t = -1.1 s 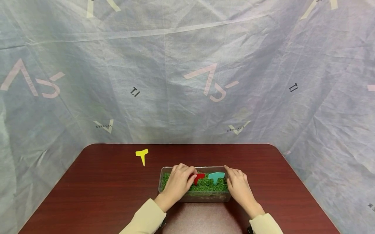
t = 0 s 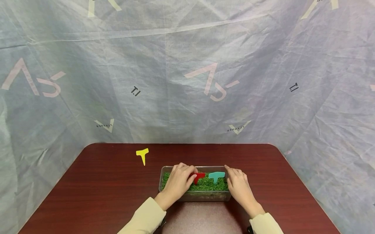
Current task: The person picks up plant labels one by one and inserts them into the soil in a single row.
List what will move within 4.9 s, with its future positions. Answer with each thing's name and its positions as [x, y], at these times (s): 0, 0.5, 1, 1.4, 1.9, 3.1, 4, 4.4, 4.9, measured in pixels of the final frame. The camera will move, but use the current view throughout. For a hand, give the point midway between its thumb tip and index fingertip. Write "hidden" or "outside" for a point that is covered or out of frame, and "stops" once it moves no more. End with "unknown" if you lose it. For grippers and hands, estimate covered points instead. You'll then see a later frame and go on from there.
left hand: [198, 176] [198, 176] [195, 176] [195, 176] [195, 176] [178, 164] [154, 156] [148, 158] [144, 158]

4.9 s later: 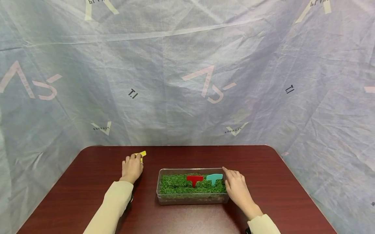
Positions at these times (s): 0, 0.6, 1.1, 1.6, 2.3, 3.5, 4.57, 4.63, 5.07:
yellow T-shaped plant label: [141, 156] [141, 156] [141, 157] [141, 158] [141, 161] [142, 166] [141, 167] stops
left hand: [142, 160] [142, 163] [142, 164] [142, 166] [143, 168] [142, 165] stops

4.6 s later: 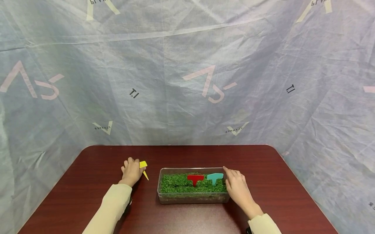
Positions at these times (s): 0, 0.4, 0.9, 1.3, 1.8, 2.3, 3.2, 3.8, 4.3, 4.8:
yellow T-shaped plant label: [142, 166] [142, 169] [142, 167] [145, 164] [149, 160] [154, 156] [163, 152] [168, 158] [172, 165] [173, 171]
left hand: [142, 166] [142, 164] [143, 162] [145, 160] [148, 157] [153, 153] [162, 150] [167, 155] [171, 163] [173, 169]

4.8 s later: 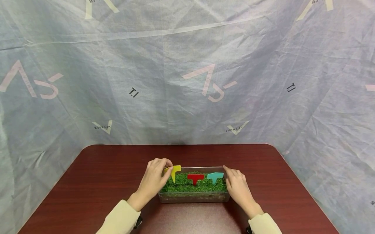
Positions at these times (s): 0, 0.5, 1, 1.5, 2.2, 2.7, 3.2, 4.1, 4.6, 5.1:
yellow T-shaped plant label: [173, 170] [175, 174] [175, 177] stops
left hand: [173, 168] [174, 172] [175, 175] stops

